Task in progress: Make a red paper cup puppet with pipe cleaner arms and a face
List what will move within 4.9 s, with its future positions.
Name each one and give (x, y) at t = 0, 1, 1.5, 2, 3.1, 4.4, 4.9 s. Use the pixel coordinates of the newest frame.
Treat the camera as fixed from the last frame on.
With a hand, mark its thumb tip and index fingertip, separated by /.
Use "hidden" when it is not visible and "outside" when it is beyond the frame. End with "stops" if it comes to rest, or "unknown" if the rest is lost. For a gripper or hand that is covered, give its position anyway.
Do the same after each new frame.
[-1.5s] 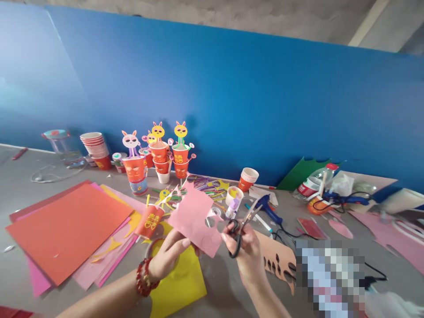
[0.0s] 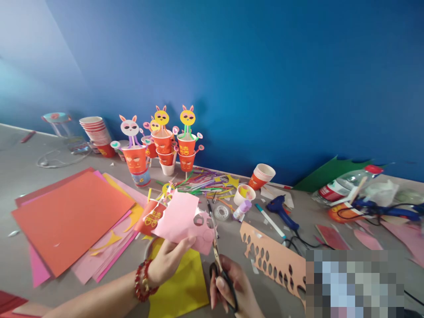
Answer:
pink paper sheet with cut-out holes: (185, 222) (185, 222) (185, 223) (185, 224) (185, 224) (186, 223) (212, 283)
black-handled scissors: (218, 261) (218, 261) (218, 262) (218, 262) (218, 263) (231, 275) (284, 272)
left hand: (196, 235)/(185, 252) (193, 235)/(189, 251) (197, 236)/(186, 254) (196, 235)/(188, 253) (195, 234)/(187, 246) (191, 233)/(191, 233) (215, 273)/(208, 284)
right hand: (217, 279)/(214, 281) (217, 276)/(213, 282) (217, 278)/(216, 281) (218, 278)/(214, 282) (217, 279)/(214, 283) (226, 287)/(239, 281) (285, 277)/(291, 277)

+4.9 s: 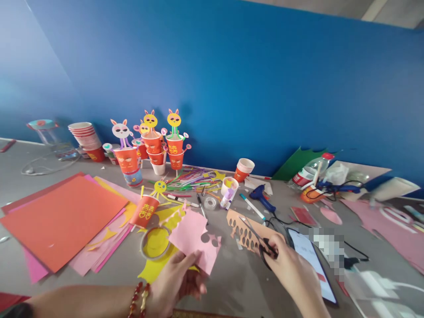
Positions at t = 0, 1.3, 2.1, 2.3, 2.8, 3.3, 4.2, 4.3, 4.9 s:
black-handled scissors: (260, 241) (251, 237) stops
white marker with purple tip: hidden hidden (256, 204) (247, 230) (236, 282) (238, 242) (220, 244) stops
left hand: (202, 245)/(199, 258) (190, 265)/(197, 253) (189, 258)/(196, 244) (195, 257)/(201, 242) (210, 291)/(193, 311) (191, 264)/(193, 262) (191, 268)/(199, 257) stops
right hand: (264, 249)/(269, 249) (247, 216)/(252, 223) (249, 204)/(252, 210) (234, 231)/(239, 235) (213, 279)/(221, 295) (225, 244)/(227, 245) (208, 244)/(211, 250) stops

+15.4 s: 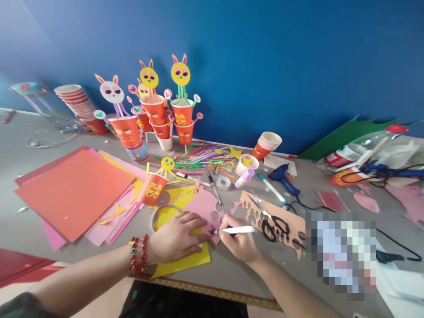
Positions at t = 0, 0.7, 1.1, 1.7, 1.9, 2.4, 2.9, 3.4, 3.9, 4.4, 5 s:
white marker with purple tip: (235, 230) (234, 230) (237, 229) (250, 220) (250, 223) (244, 228) stops
left hand: (203, 249)/(211, 239) (203, 249)/(210, 238) (203, 249)/(211, 238) (203, 250)/(209, 240) (204, 252)/(210, 242) (214, 251)/(221, 238) stops
right hand: (222, 229)/(226, 237) (222, 227)/(226, 235) (223, 227)/(227, 234) (231, 218)/(234, 222) (232, 222)/(234, 226) (230, 225)/(232, 232) stops

